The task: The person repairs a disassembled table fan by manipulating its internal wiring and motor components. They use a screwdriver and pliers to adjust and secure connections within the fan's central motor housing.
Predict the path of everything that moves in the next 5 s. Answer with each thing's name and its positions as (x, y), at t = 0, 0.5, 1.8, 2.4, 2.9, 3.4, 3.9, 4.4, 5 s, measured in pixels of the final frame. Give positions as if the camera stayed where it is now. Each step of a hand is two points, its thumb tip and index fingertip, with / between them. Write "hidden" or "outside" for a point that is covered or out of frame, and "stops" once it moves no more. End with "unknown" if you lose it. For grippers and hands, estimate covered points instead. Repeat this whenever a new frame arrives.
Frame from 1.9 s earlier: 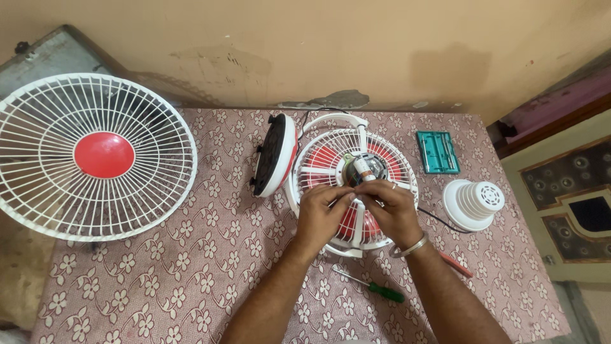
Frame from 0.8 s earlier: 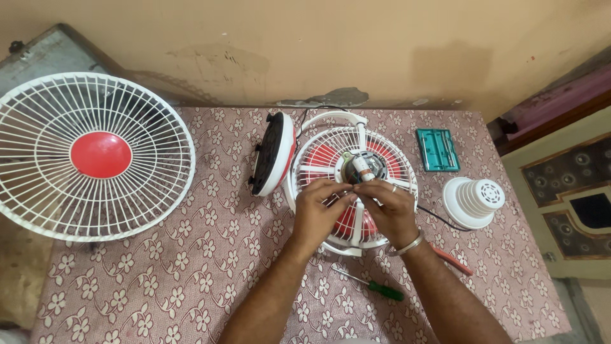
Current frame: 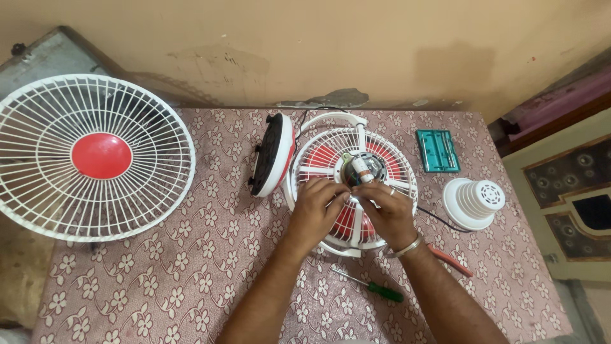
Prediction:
left hand: (348, 197)/(346, 191) (344, 190)/(343, 191) (345, 193)/(340, 191) (343, 202)/(342, 192) (342, 190)/(338, 192) (326, 187)/(328, 194) (345, 200)/(347, 190) (330, 193)/(331, 201) (362, 198)/(362, 177)
right hand: (357, 197)/(356, 192) (358, 197)/(357, 191) (351, 198)/(351, 188) (352, 198)/(351, 190) (350, 196)/(350, 189) (351, 197)/(351, 190) (351, 199)/(351, 191) (347, 202)/(348, 194) (365, 185)/(365, 179)

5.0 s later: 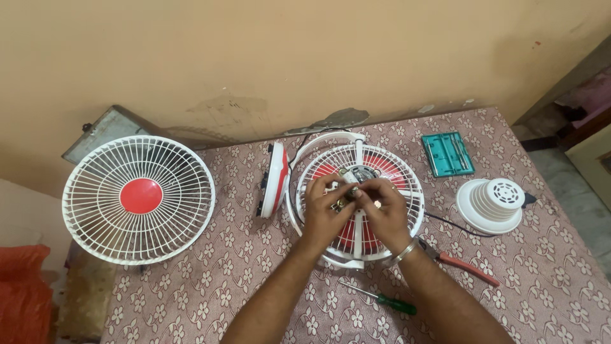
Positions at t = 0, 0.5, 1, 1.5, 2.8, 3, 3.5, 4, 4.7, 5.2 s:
red-handled pliers: (453, 261) (453, 261) (453, 261) (455, 276) (408, 229) (410, 228) (411, 229) (409, 241) (409, 242) (412, 256)
left hand: (356, 205)/(353, 186) (361, 202)/(362, 192) (351, 211)/(366, 202) stops
right hand: (359, 194)/(359, 188) (367, 196)/(366, 191) (452, 256)/(460, 244) (448, 289)/(452, 263) (415, 218)/(417, 210) (414, 219)/(416, 210) (413, 224)/(415, 213) (404, 244)/(411, 228) (410, 235)/(406, 219) (410, 236)/(403, 238)

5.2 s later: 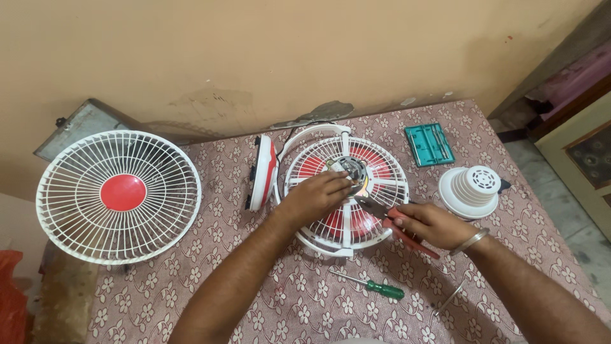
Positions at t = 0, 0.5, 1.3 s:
right hand: (394, 220)/(387, 222) (397, 252)/(382, 208) (405, 246)/(396, 211)

